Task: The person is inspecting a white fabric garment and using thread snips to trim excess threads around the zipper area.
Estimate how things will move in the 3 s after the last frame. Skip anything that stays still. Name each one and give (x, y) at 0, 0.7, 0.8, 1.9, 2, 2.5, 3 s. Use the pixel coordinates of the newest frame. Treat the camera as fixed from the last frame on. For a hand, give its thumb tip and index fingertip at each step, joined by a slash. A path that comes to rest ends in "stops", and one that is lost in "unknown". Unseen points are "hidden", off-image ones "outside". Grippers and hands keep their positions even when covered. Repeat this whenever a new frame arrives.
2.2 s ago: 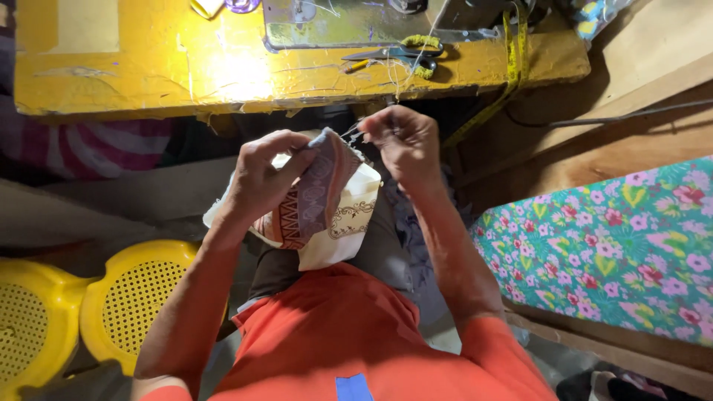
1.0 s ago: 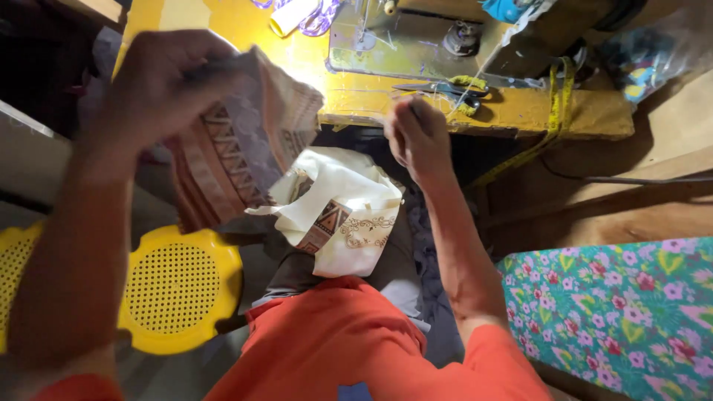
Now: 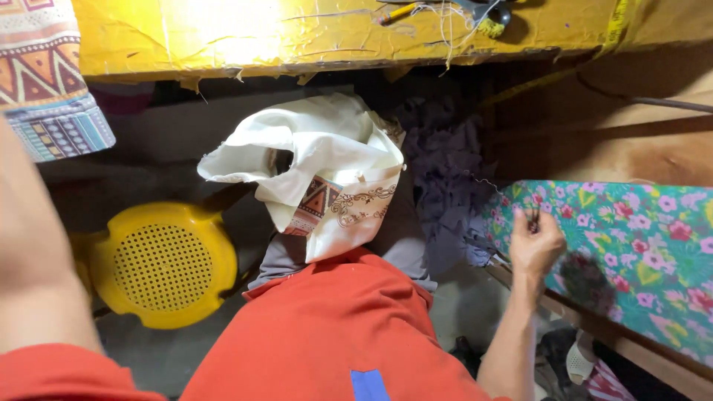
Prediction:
patterned fabric piece: (45, 78) (67, 121) stops
white embroidered garment: (317, 173) (316, 175) (318, 177) (310, 194) (307, 194) (319, 197) (319, 193)
small thread snips: (534, 219) hidden hidden (342, 162) (360, 163) hidden hidden
left hand: (80, 26)/(89, 33) (272, 204)/(277, 200) (281, 220)/(287, 219) (327, 284)/(329, 284) (321, 283)/(324, 283) (320, 273)/(335, 265) (328, 282)/(337, 269)
right hand: (519, 212)/(525, 214) (395, 147)/(394, 155) (492, 141)/(487, 162) (332, 164)/(338, 168) (342, 161)/(347, 163) (373, 208)/(376, 195) (476, 170)/(484, 190)

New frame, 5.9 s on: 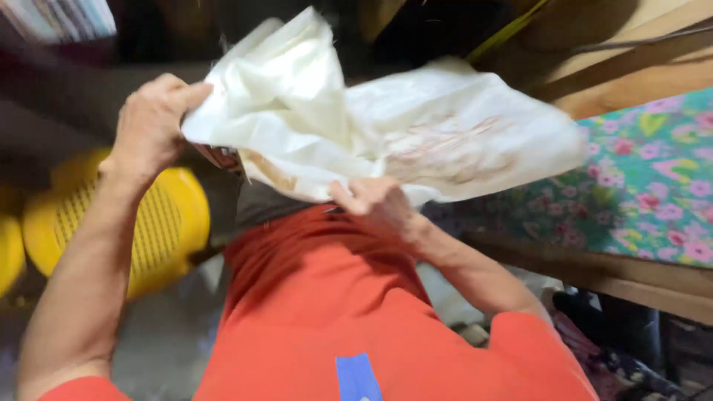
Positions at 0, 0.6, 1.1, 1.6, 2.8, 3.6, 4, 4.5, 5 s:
white embroidered garment: (356, 134) (333, 153) (344, 136) (341, 155) (338, 156) (337, 130) (335, 128) (333, 123) (329, 126)
small thread snips: hidden hidden hidden (366, 247) hidden (391, 148) (388, 145) (389, 129) (373, 134)
left hand: (198, 116)/(203, 100) (312, 190)/(310, 183) (333, 194)/(331, 197) (342, 183)/(337, 183) (319, 138)/(323, 137) (363, 143)/(360, 132) (360, 146)/(352, 124) (360, 136)/(349, 118) (357, 134)/(345, 119)
right hand: (353, 190)/(342, 192) (329, 223)/(333, 221) (326, 185)/(330, 186) (370, 246)/(367, 233) (369, 166)/(368, 171) (374, 148)/(372, 151) (373, 144)/(371, 146) (378, 127)/(378, 123) (362, 134)/(364, 133)

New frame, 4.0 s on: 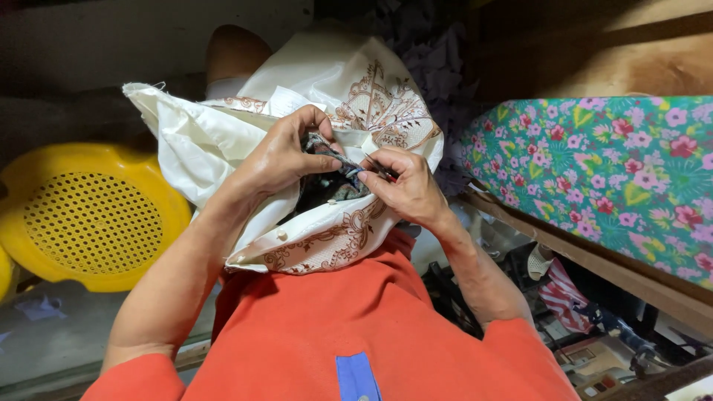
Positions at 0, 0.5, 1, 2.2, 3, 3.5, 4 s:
white embroidered garment: (312, 150) (309, 150) (304, 152) (299, 152) (297, 152) (311, 163) (313, 157)
small thread snips: (381, 172) (380, 158) (361, 163) (360, 164) (356, 163) (484, 46) outside
left hand: (345, 175)/(335, 142) (343, 167)/(329, 140) (340, 160)/(326, 137) (336, 158)/(326, 137) (335, 157)/(322, 135) (341, 181)/(341, 159) (337, 141)/(333, 137)
right hand: (362, 172)/(360, 173) (367, 161)/(368, 145) (346, 165)/(349, 160) (347, 163)/(349, 161) (345, 162)/(346, 162) (443, 27)/(456, 7) outside

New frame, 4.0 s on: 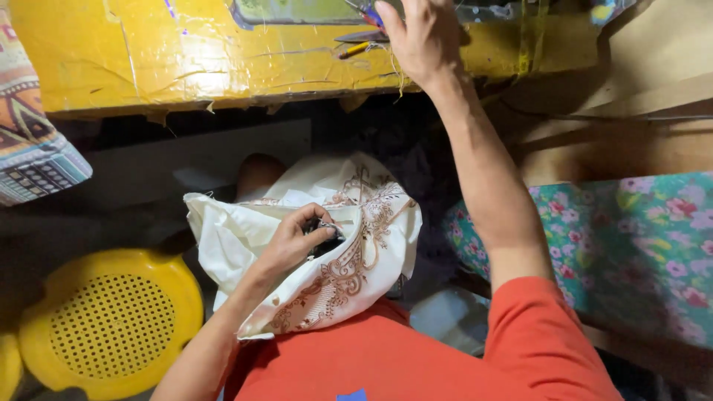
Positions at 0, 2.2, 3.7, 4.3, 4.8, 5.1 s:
white embroidered garment: (317, 243) (321, 237) (320, 229) (330, 256) (327, 250) (330, 247)
large scissors with yellow-wrapped handles: (377, 37) (377, 37) (397, 211) (450, 241) (403, 233) (401, 231)
left hand: (335, 230)/(332, 227) (336, 216)/(341, 219) (335, 193)/(335, 188) (353, 228)/(353, 225) (362, 246)/(361, 235) (370, 247)/(368, 235)
right hand: outside outside (373, 223)/(398, 201) (416, 245)/(440, 221) (373, 247)/(395, 220) (375, 249)/(395, 220)

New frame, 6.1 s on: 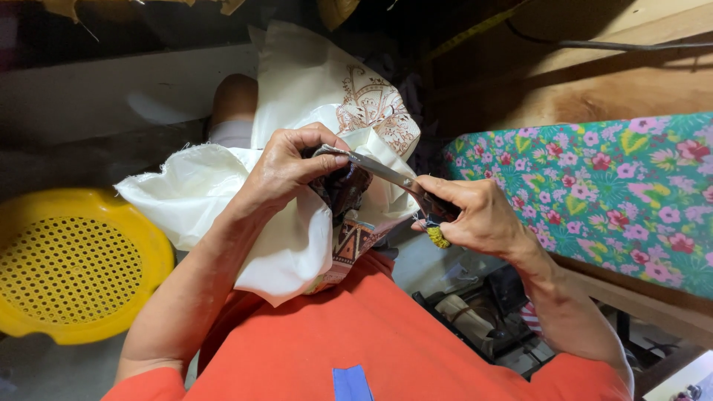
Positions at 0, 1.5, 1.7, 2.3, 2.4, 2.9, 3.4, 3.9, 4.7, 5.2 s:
large scissors with yellow-wrapped handles: (408, 184) (409, 181) (410, 183) (405, 178) (405, 178) (404, 179) (403, 176) (403, 175) (400, 173) (409, 163)
right hand: (431, 220)/(410, 180) (446, 220)/(416, 182) (441, 221)/(414, 182) (436, 217)/(407, 178) (432, 216)/(407, 178) (426, 216)/(406, 178) (431, 212)/(411, 176) (426, 209)/(410, 172) (416, 210)/(406, 173) (420, 203)/(407, 163)

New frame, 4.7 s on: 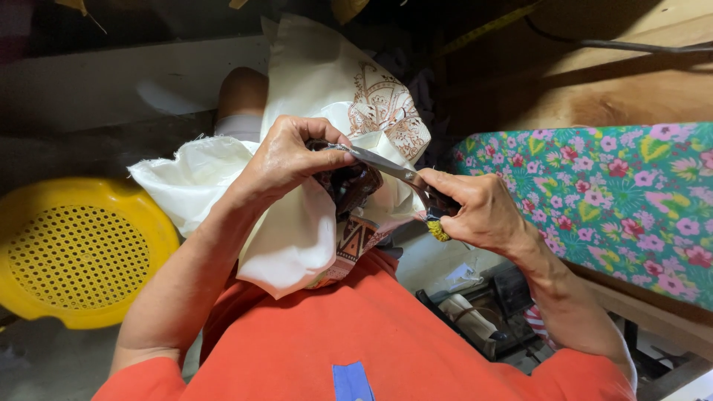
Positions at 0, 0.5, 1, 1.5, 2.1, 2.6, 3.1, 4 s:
large scissors with yellow-wrapped handles: (410, 176) (420, 167) (391, 129) (388, 129) (396, 157) stops
left hand: (357, 168)/(352, 159) (355, 165)/(355, 153) (322, 160)/(324, 149) (343, 156)/(341, 148) (345, 153)/(346, 142) (348, 154)/(348, 145) (349, 154)/(349, 145) (352, 164)/(350, 155)
right hand: (424, 214)/(416, 175) (429, 207)/(417, 166) (371, 160)/(381, 121) (366, 164)/(376, 127) (427, 192)/(395, 153) (448, 194)/(404, 155) (450, 192)/(408, 156) (449, 186)/(404, 150)

